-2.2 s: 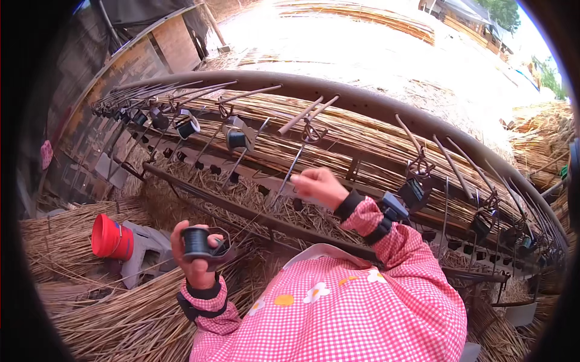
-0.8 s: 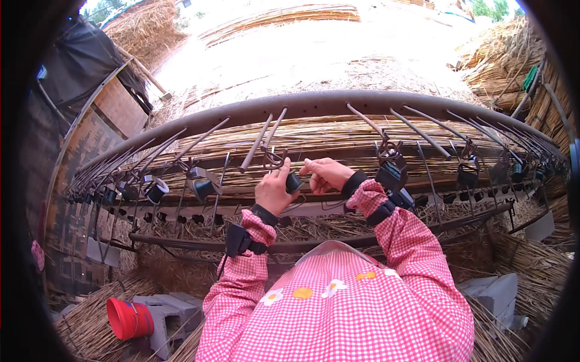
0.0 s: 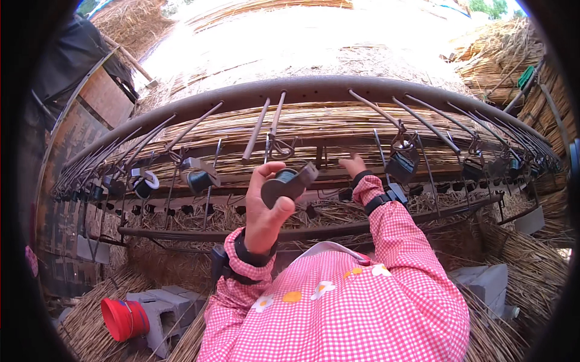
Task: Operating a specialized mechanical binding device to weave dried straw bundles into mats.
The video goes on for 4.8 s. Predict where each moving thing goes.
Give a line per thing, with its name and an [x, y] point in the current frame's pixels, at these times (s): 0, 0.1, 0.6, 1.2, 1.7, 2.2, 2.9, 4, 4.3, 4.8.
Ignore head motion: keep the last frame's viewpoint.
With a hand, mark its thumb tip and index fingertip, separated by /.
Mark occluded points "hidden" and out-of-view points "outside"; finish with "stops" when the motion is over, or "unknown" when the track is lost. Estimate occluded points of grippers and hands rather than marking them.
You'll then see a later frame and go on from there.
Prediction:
dark thread spool in metal holder: [401, 163] [401, 163] [413, 167] [433, 251] [371, 138] [343, 112] [344, 126] [314, 317] [473, 274] [366, 148]
small black bobbin: hidden hidden [382, 252] hidden hidden hidden hidden hidden [430, 286] [353, 162]
left hand: [296, 202]/[289, 169] [269, 198]/[288, 171] [412, 194]/[389, 148] [361, 226]/[357, 216] [375, 179]/[381, 180] [353, 117]/[332, 105] [348, 132]/[334, 122] [339, 315]/[285, 295] [396, 281]/[371, 247] [357, 194]/[361, 193]
right hand: [341, 161]/[351, 154] [335, 174]/[337, 175] [374, 215]/[374, 242] [414, 211]/[406, 235] [369, 115]/[361, 128] [350, 111]/[335, 115] [333, 126]/[326, 130] [339, 181]/[343, 188] [450, 276]/[432, 283] [367, 139]/[357, 142]

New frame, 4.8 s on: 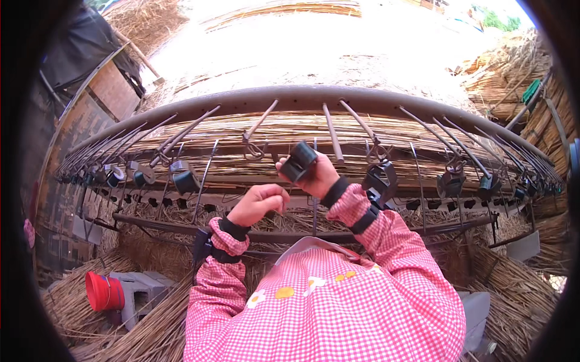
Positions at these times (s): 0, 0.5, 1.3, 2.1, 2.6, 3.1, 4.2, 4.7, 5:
dark thread spool in metal holder: [302, 157] [274, 148] [251, 209] [275, 173] stops
green thread spool in metal holder: [380, 181] [380, 181] [380, 181] [390, 187] [379, 241] [392, 305] [343, 148] [311, 263] [290, 289]
small black bobbin: hidden hidden hidden [354, 259] [386, 254] [348, 320] hidden hidden hidden
left hand: [282, 202]/[290, 202] [291, 158]/[272, 132] [276, 217]/[237, 194] [386, 207]/[381, 165] [384, 240]/[375, 209] [334, 183]/[331, 172] [358, 158]/[338, 134] [316, 274]/[317, 242] [296, 307]/[272, 257]
right hand: [309, 148]/[296, 151] [288, 146]/[276, 151] [330, 168]/[335, 160] [352, 232]/[344, 241] [392, 223]/[362, 212] [371, 272]/[345, 298] [351, 154]/[343, 161] [342, 139]/[342, 137] [342, 165]/[342, 173]

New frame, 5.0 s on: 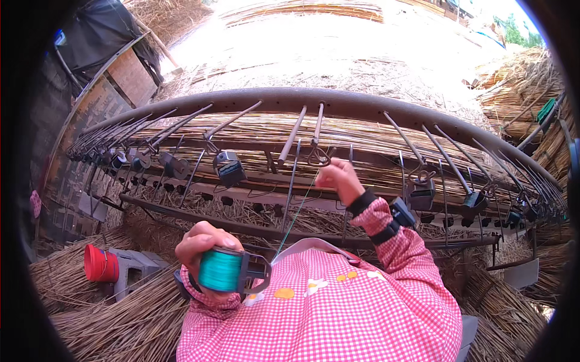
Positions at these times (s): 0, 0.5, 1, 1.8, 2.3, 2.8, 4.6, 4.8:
green thread spool in metal holder: [223, 271] [331, 304] [349, 143] [329, 226] [319, 219] [309, 213] [313, 186] [313, 186]
dark thread spool in metal holder: [420, 193] [420, 193] [420, 193] [420, 193] [420, 193] [420, 193] [418, 190] [435, 202]
small black bobbin: hidden [296, 283] [337, 149] hidden hidden hidden hidden hidden
left hand: [227, 288]/[215, 240] [341, 190]/[341, 177] [322, 146]/[331, 138] [336, 231]/[333, 204] [330, 231]/[319, 198] [326, 235]/[304, 189] [406, 223]/[390, 174] [413, 192]/[417, 179]
right hand: [323, 166]/[324, 174] [319, 305]/[280, 288] [356, 143]/[346, 139] [352, 165]/[353, 161] [366, 176]/[377, 166] [357, 194]/[357, 196] [414, 254]/[396, 263] [422, 254]/[407, 267]

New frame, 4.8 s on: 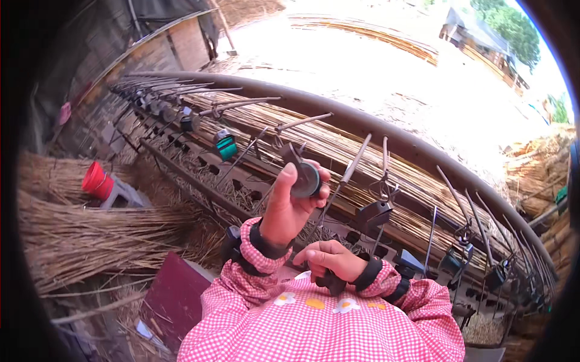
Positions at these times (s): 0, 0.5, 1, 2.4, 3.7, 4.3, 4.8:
dark thread spool in metal holder: [304, 178] [336, 193] [242, 299] [270, 248] [326, 159] [302, 184] [287, 182]
small black bobbin: [332, 282] [325, 249] hidden hidden [342, 156] hidden hidden
left hand: [291, 165]/[317, 165] [338, 183]/[346, 197] [333, 220]/[338, 210] [278, 253]/[280, 234] [337, 166]/[322, 143] [314, 196]/[304, 174] [282, 195]/[283, 176]
right hand: [313, 252]/[298, 261] [337, 198]/[307, 219] [269, 268]/[253, 286] [345, 157]/[349, 158] [355, 160]/[345, 155] [350, 173]/[352, 171] [366, 198]/[371, 201]

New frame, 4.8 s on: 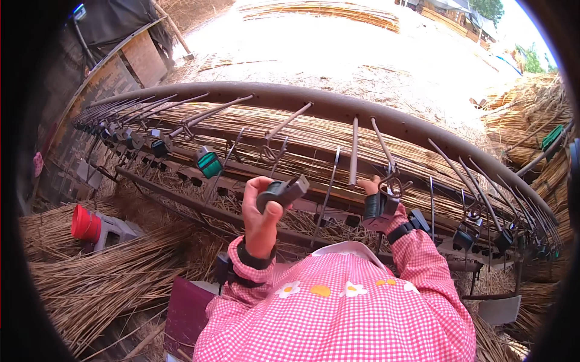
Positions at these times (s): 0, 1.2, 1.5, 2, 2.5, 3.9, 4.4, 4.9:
dark thread spool in metal holder: [279, 195] [281, 179] stops
dark thread spool in metal holder: [379, 210] [361, 348] [352, 248] [395, 170] [382, 168] [400, 302] [391, 163] [379, 179]
small black bobbin: hidden [380, 316] [386, 259] [382, 163] hidden hidden [375, 164] hidden
left hand: [275, 208]/[270, 184] [375, 234]/[372, 224] [333, 194]/[329, 189] [377, 166]/[381, 157] [386, 177]/[373, 150] [390, 243]/[396, 237] [370, 179]/[384, 169] [385, 162]/[378, 139]
right hand: [357, 183]/[362, 184] [359, 315]/[332, 336] [406, 205]/[369, 215] [403, 164]/[395, 158] [381, 165]/[372, 163] [397, 315]/[376, 320] [395, 160]/[387, 156] [380, 165]/[370, 165]

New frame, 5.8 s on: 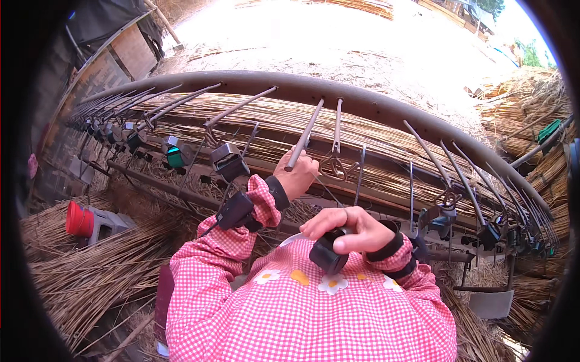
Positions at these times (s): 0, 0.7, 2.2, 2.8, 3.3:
dark thread spool in metal holder: [328, 253] [347, 137] [338, 194] [336, 204] [336, 204]
small black bobbin: hidden hidden hidden [339, 272] [387, 279]
left hand: [312, 167]/[305, 161] [356, 156]/[340, 128] [312, 220]/[305, 198] [301, 220]/[294, 219] [351, 240]/[354, 221]
right hand: [339, 249]/[321, 241] [353, 138]/[341, 133] [356, 189]/[357, 190] [350, 245]/[342, 252] [380, 244]/[362, 260]

